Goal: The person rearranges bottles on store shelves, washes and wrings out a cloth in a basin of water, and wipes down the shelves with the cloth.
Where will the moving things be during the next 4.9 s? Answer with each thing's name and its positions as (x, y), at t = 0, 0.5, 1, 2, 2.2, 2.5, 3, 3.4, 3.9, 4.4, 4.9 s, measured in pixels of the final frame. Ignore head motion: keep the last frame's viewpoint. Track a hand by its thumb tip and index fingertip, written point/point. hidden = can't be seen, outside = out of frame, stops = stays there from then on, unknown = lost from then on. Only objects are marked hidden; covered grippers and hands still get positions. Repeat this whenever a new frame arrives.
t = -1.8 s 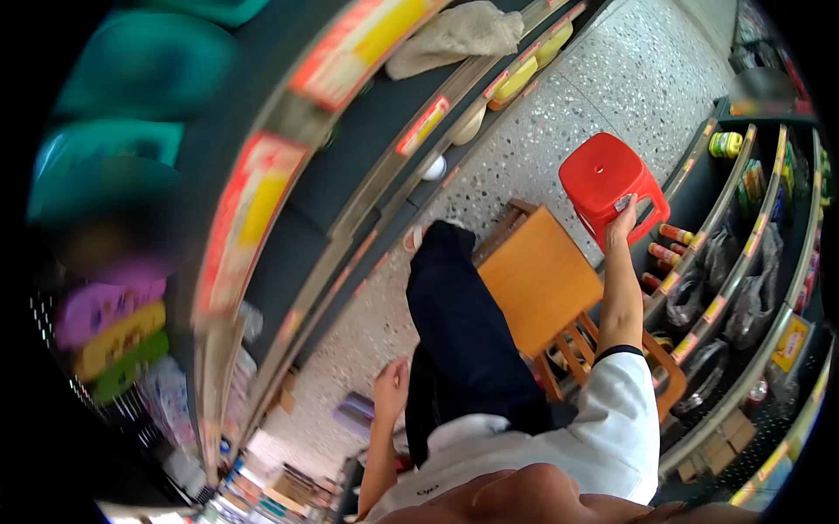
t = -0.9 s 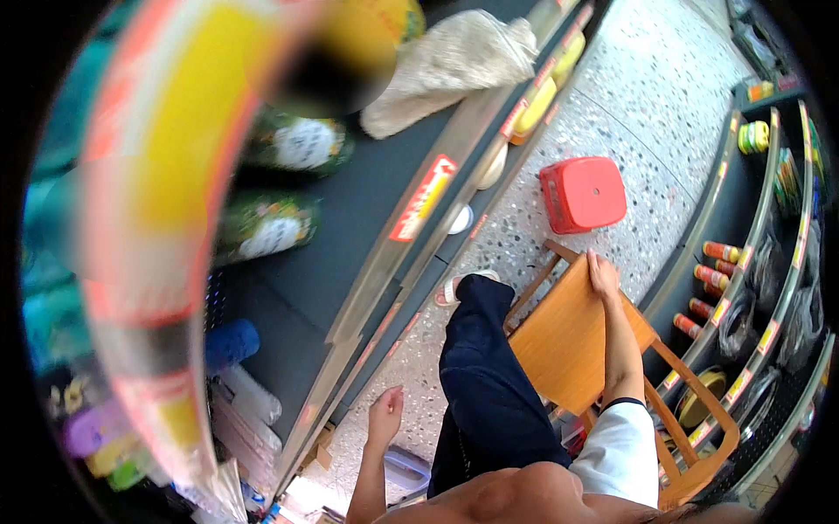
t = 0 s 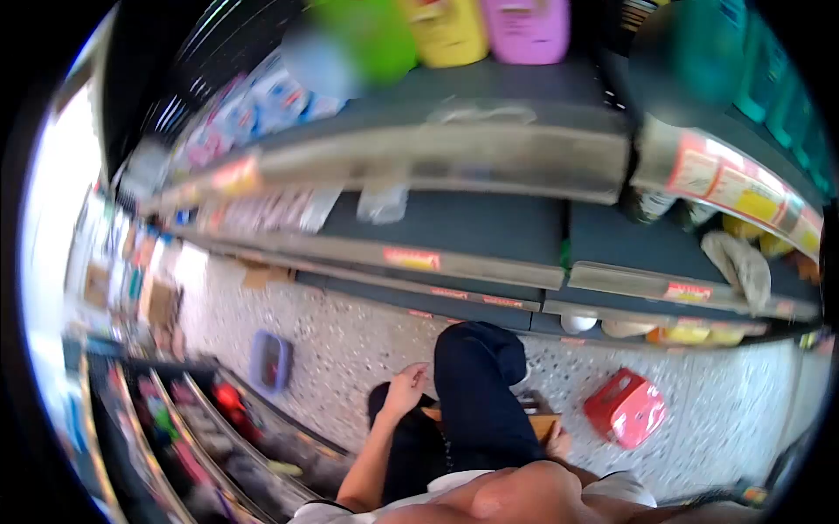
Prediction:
wooden chair: (540, 426) (441, 414) (456, 417) (384, 404) (344, 457) stops
purple plastic basin: (271, 362) (271, 362) (271, 362) (271, 362) (271, 362) (271, 362) (271, 362) (271, 362) (271, 363) (286, 367) (306, 373)
left hand: (421, 376)/(424, 366) (356, 426)/(353, 418) (429, 402)/(449, 410) (355, 374)/(366, 381) (351, 377)/(359, 380) (267, 381)/(272, 375) (228, 409)/(224, 398) (268, 393)/(272, 390) (280, 385)/(283, 380) (301, 390)/(305, 385) (319, 395)/(323, 391)
right hand: (555, 421)/(555, 428) (551, 419)/(563, 413) (532, 407)/(535, 406) (439, 327)/(445, 329) (438, 348)/(442, 351) (421, 354)/(420, 355) (287, 346)/(290, 344) (282, 364)/(280, 360) (283, 358)/(279, 356) (292, 367)/(294, 359) (311, 376)/(307, 368)

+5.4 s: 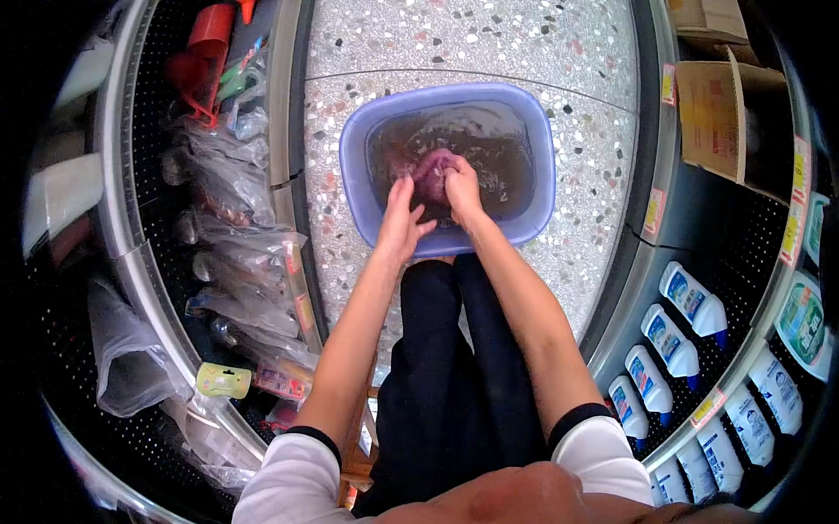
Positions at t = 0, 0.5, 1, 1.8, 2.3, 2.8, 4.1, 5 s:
pink cloth: (434, 173) (421, 166) (437, 162) (423, 165) (436, 166) (439, 191) (443, 184) (445, 162)
left hand: (406, 178)/(418, 181) (409, 153)/(422, 157) (416, 160)/(404, 154) (410, 155)/(429, 157) (420, 170)/(395, 155) (421, 183)/(433, 174) (460, 191)/(462, 182) (465, 179)/(457, 181)
right hand: (446, 171)/(439, 163) (398, 188)/(411, 189) (465, 150)/(476, 143) (421, 149)/(432, 163) (467, 155)/(478, 151) (453, 174)/(460, 168) (420, 153)/(414, 155) (437, 132)/(440, 144)

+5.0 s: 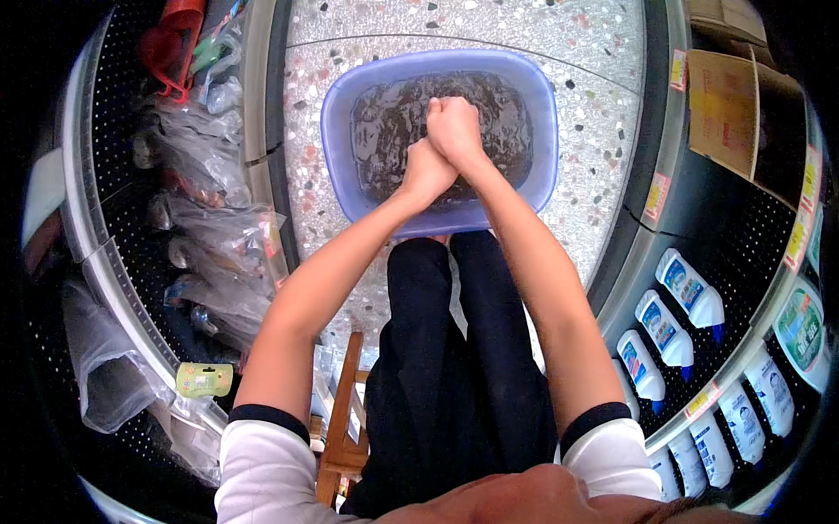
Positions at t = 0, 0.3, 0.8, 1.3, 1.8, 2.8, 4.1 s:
pink cloth: (439, 134) (441, 135) (472, 253) hidden outside outside outside
left hand: (460, 152)/(451, 154) (459, 159)/(449, 157) (505, 246)/(499, 216) unknown
right hand: (431, 100)/(433, 113) (439, 106)/(441, 119) (562, 227)/(525, 144) unknown

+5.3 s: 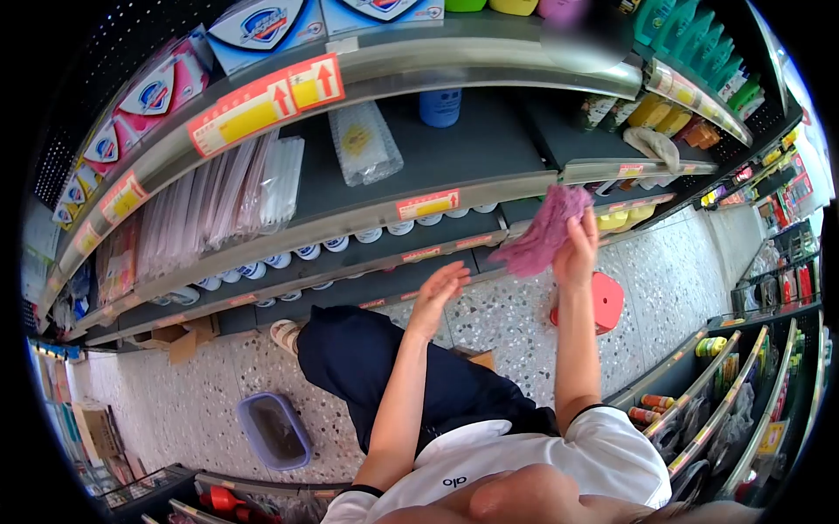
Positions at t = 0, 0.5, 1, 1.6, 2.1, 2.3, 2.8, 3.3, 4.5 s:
pink cloth: (545, 232) (557, 150) (542, 145) (515, 126) (532, 137) (533, 135) (521, 126) (582, 135) (527, 190)
left hand: (455, 278)/(461, 263) (451, 263)/(460, 254) (449, 259)/(451, 250) (378, 210)/(365, 186) (372, 213)/(365, 191) (372, 213)/(366, 191) (373, 219)/(365, 195) (373, 221)/(364, 195) (377, 216)/(368, 192)
right hand: (566, 218)/(569, 191) (556, 164)/(546, 159) (533, 147)/(528, 145) (522, 139)/(514, 132) (502, 96)/(495, 84) (499, 100)/(491, 91) (518, 139)/(506, 135) (614, 118)/(604, 96) (519, 199)/(530, 181)

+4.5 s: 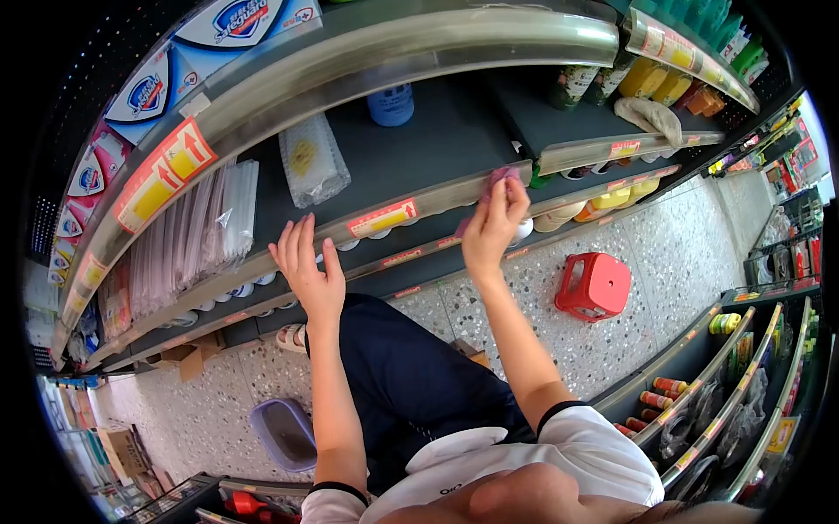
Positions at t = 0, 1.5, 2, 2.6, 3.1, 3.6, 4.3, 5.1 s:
pink cloth: (496, 187) (505, 191) (423, 211) (464, 197) (454, 205) (388, 212) (371, 224) (386, 228)
left hand: (326, 240)/(312, 217) (326, 241)/(312, 217) (326, 244)/(312, 219) (324, 247)/(309, 221) (321, 248)/(304, 223) (318, 248)/(303, 221) (313, 255)/(304, 223) (304, 294)/(281, 280)
right hand: (486, 199)/(498, 177) (502, 197)/(517, 177) (416, 232)/(420, 205) (463, 213)/(462, 185) (452, 213)/(452, 186) (386, 235)/(374, 213) (384, 243)/(364, 221) (393, 234)/(379, 217)

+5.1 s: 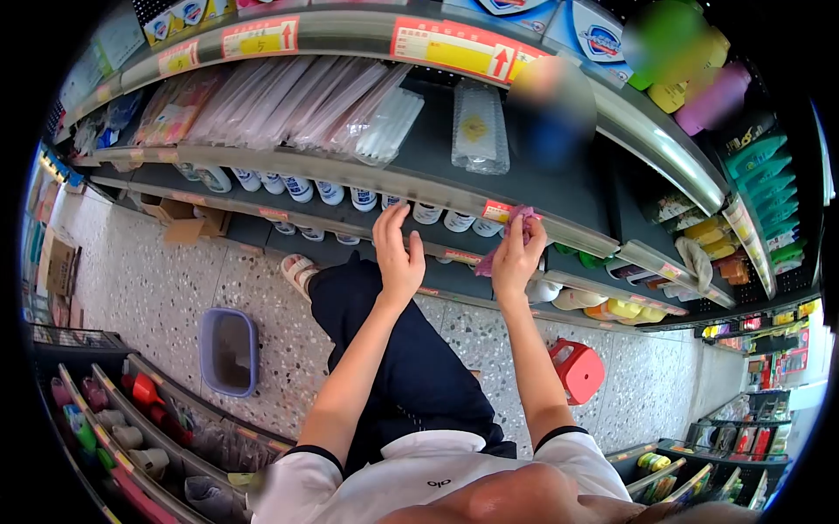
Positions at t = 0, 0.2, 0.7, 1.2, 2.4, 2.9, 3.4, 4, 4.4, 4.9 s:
pink cloth: (514, 225) (482, 211) (442, 198) (493, 221) (402, 197) (437, 205) (463, 217) (387, 193) (373, 185) (424, 201)
left hand: (412, 231)/(407, 206) (386, 222)/(373, 203) (355, 239)/(358, 229) (311, 274)/(316, 264) (352, 235)/(360, 227) (340, 242)/(346, 235) (347, 238)/(355, 231) (350, 233)/(357, 226) (346, 239)/(352, 231) (339, 243)/(346, 236)
right hand: (512, 233)/(517, 214) (478, 221)/(480, 201) (442, 220)/(441, 192) (491, 231)/(496, 209) (404, 204)/(403, 183) (440, 215)/(440, 192) (463, 220)/(466, 201) (388, 200)/(386, 179) (375, 200)/(373, 177) (427, 212)/(426, 189)

